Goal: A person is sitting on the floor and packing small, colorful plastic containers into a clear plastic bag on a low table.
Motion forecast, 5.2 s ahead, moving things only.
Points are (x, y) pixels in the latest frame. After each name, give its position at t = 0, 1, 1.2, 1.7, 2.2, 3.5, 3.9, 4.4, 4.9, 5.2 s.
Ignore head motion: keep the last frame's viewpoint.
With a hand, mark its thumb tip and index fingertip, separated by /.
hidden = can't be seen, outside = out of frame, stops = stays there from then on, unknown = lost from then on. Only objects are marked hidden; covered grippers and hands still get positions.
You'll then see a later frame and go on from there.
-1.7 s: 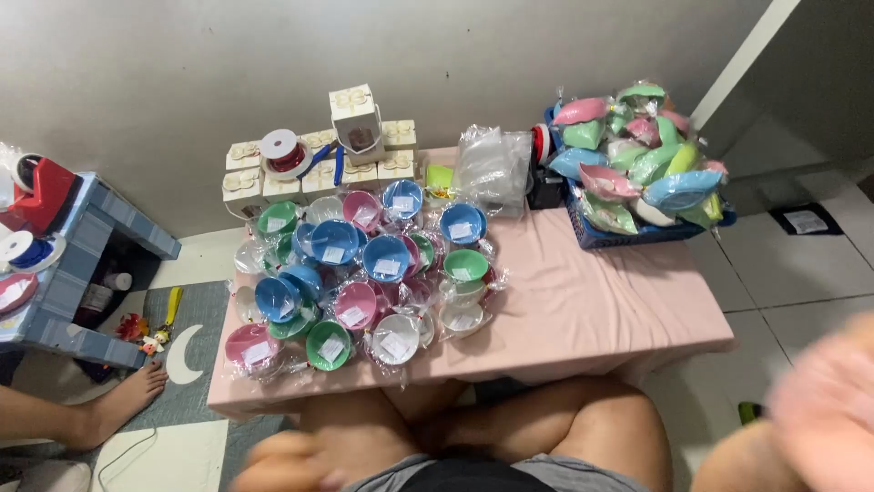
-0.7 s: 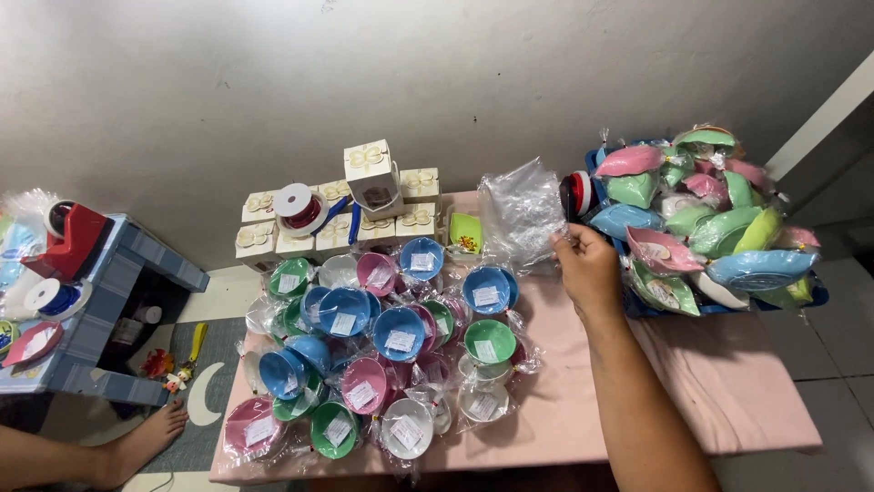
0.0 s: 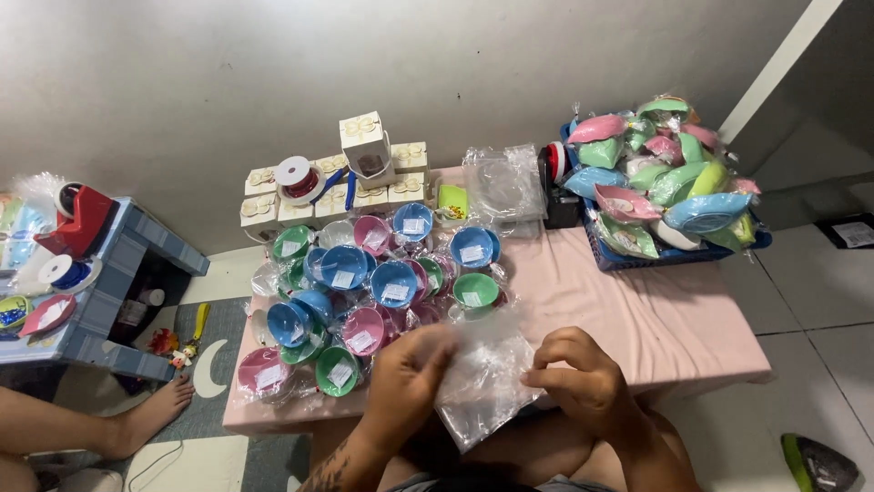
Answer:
large clear plastic bag: (485, 376) (496, 384) (473, 371) (498, 392) (603, 347) (466, 380) (477, 393) (497, 429) (508, 456) (605, 410)
left hand: (453, 353)/(452, 329) (430, 349)/(440, 338) (414, 329)/(411, 341) (442, 355)/(436, 337) (448, 451)/(468, 388) (382, 394)/(400, 372) (347, 390)/(358, 352) (398, 390)/(408, 364) (452, 407)/(469, 368) (511, 380)/(506, 334)
right hand: (539, 376)/(527, 375) (552, 392)/(545, 396) (524, 415)/(528, 402) (604, 380)/(589, 397) (700, 288)/(681, 292) (535, 350)/(541, 332) (591, 366)/(588, 371) (641, 406)/(614, 425) (533, 423)/(502, 396) (648, 402)/(635, 336)

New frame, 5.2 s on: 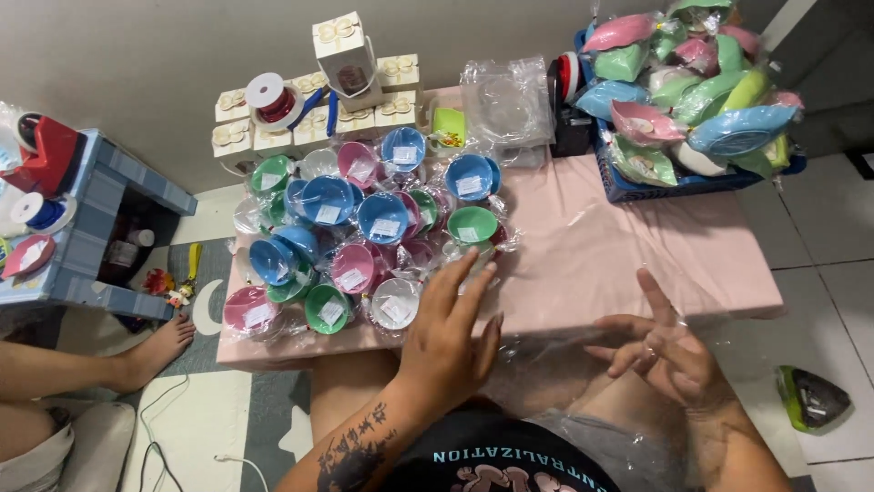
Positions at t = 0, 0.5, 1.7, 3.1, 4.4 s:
large clear plastic bag: (601, 348) (669, 317) (643, 303) (646, 312) (646, 312)
small wrapped green bowl: (472, 224) (472, 224) (472, 224) (526, 221) (556, 266)
left hand: (502, 319)/(498, 272) (579, 335)/(583, 282) (555, 321)/(549, 280) (535, 317)/(538, 290) (536, 318)/(545, 277)
right hand: (647, 339)/(639, 273) (617, 285)/(602, 260) (577, 273)/(566, 261) (546, 249)/(537, 220) (563, 297)/(559, 267)

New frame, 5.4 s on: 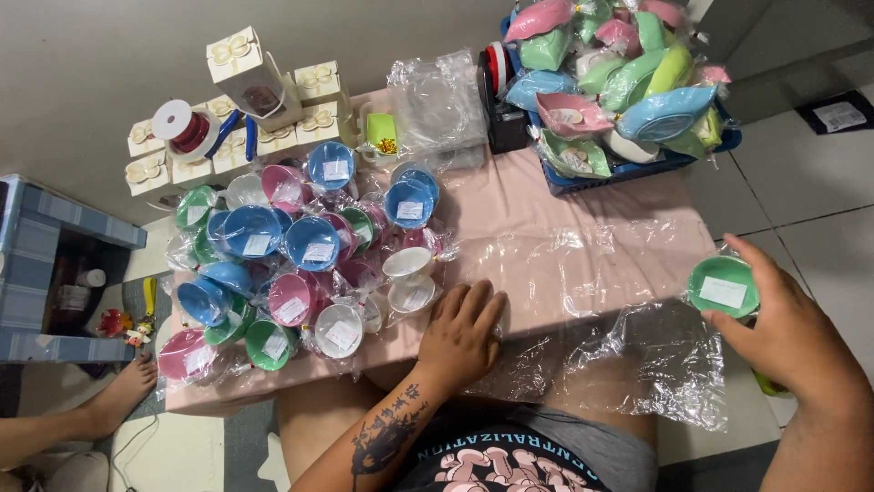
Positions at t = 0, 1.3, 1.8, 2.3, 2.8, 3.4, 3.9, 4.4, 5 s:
large clear plastic bag: (594, 321) (585, 313) (582, 310) (596, 319) (594, 324) (614, 341) (613, 342) (611, 334) (605, 330)
small wrapped green bowl: (722, 288) (569, 276) (566, 273) (551, 275) (572, 268) (531, 269) (524, 256) (515, 251) (499, 247)
left hand: (496, 340)/(500, 294) (551, 326)/(544, 287) (587, 307)/(589, 295) (620, 329)/(635, 308) (571, 344)/(579, 294) (577, 355)/(590, 305) (534, 345)/(553, 302) (516, 328)/(525, 281) (524, 322)/(523, 270)
right hand: (709, 316)/(727, 244) (609, 286)/(609, 265) (603, 288)/(590, 274) (599, 306)/(589, 280) (603, 300)/(594, 275) (583, 313)/(572, 290) (557, 300)/(544, 270) (548, 275)/(533, 251) (566, 284)/(540, 253)

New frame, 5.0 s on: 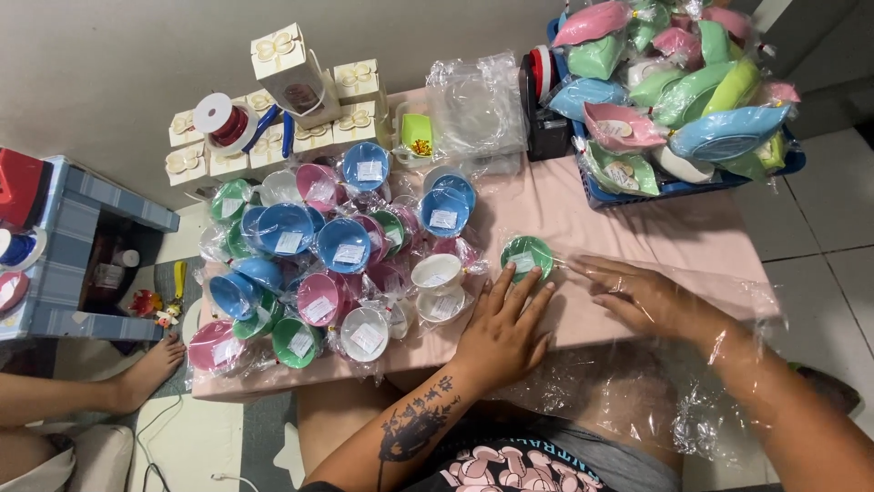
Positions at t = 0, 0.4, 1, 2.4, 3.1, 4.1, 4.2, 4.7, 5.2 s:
large clear plastic bag: (635, 355) (633, 352) (618, 341) (625, 341) (627, 345) (621, 349) (635, 369) (625, 367) (634, 374)
small wrapped green bowl: (526, 258) (526, 258) (508, 263) (508, 263) (508, 263) (508, 263) (529, 262) (552, 256) (561, 271)
small wrapped white bowl: (437, 271) (437, 271) (431, 270) (828, 277) (723, 317) (667, 315) (642, 338) (621, 326) (625, 306)
left hand: (548, 339)/(551, 285) (550, 339)/(548, 283) (534, 352)/(528, 302) (541, 348)/(545, 300) (545, 331)/(552, 286) (541, 334)/(556, 294) (546, 336)/(566, 299) (576, 319)/(584, 267) (585, 302)/(580, 261)

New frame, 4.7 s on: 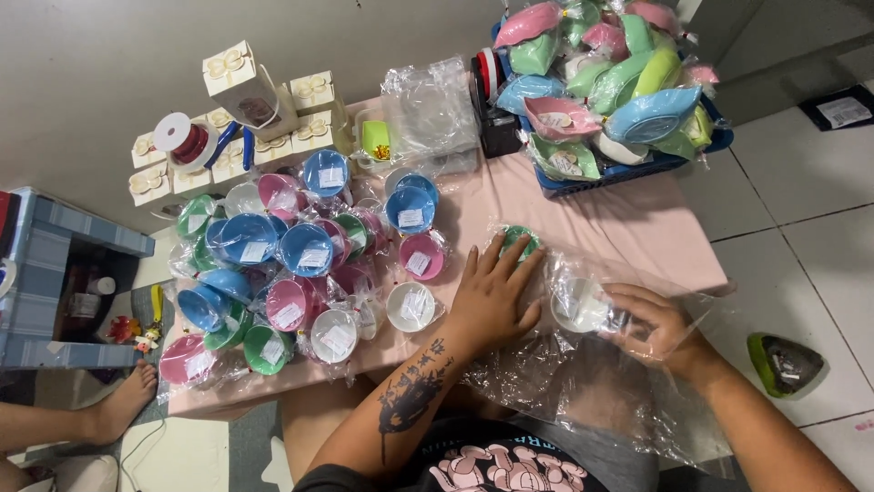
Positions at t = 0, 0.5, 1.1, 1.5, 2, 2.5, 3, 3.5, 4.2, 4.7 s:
large clear plastic bag: (587, 344) (596, 350) (590, 349) (595, 349) (595, 356) (598, 355) (616, 351) (623, 350) (621, 353) (622, 360)
small wrapped green bowl: (516, 246) (525, 260) (526, 270) (527, 267) (499, 267) (503, 255) (526, 263) (521, 268) (523, 269) (531, 282)
small wrapped white bowl: (580, 305) (584, 287) (581, 284) (571, 282) (547, 282) (562, 278) (562, 271) (541, 268) (544, 272) (554, 293)
left hand: (537, 302)/(541, 252) (544, 284)/(536, 246) (538, 290)/(534, 255) (541, 311)/(532, 251) (577, 331)/(579, 314) (582, 312)/(585, 289) (531, 301)/(521, 257) (529, 293)/(514, 248) (526, 288)/(496, 237) (536, 277)/(516, 255)
right hand: (607, 335)/(601, 298) (608, 313)/(602, 291) (598, 310)/(599, 300) (591, 307)/(576, 280) (590, 306)/(583, 293) (562, 309)/(571, 291) (582, 297)/(577, 286) (562, 296)/(554, 271) (557, 299)/(545, 280) (570, 312)/(554, 298)

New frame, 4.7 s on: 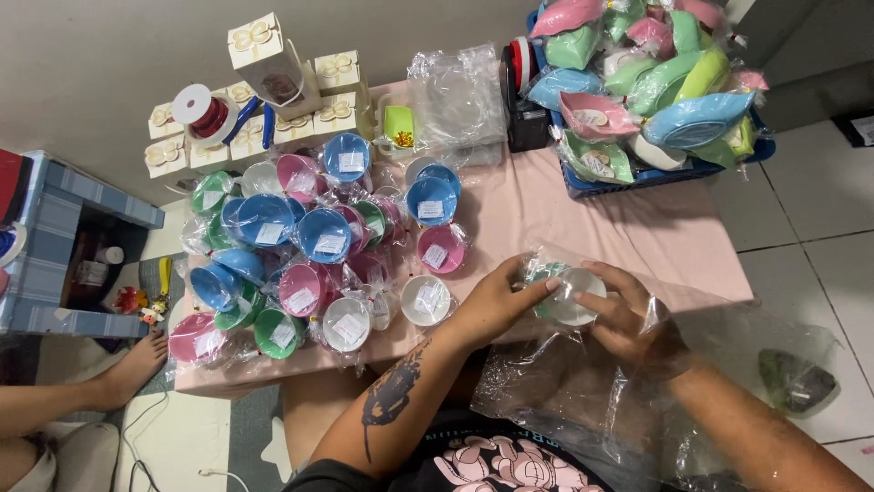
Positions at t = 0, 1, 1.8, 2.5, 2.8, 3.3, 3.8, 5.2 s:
large clear plastic bag: (642, 369) (634, 359) (625, 347) (630, 346) (630, 346) (625, 347) (617, 341) (635, 313)
small wrapped green bowl: (549, 282) hidden hidden hidden hidden hidden (533, 241) hidden
small wrapped white bowl: (575, 295) (547, 275) (549, 258) (546, 256) (547, 256) (551, 252) (548, 249) (550, 232)
left hand: (561, 278)/(538, 254) (544, 272)/(527, 265) (555, 282)/(544, 235) (552, 285)/(562, 243) (552, 281)/(559, 240) (555, 283)/(568, 246) (548, 290)/(572, 250) (548, 249)/(525, 201)
right hand: (588, 315)/(575, 300) (561, 297)/(552, 283) (582, 272)/(590, 240) (589, 288)/(585, 261) (584, 281)/(583, 256) (581, 263)/(585, 257) (586, 267)/(583, 248) (578, 235)/(586, 232)

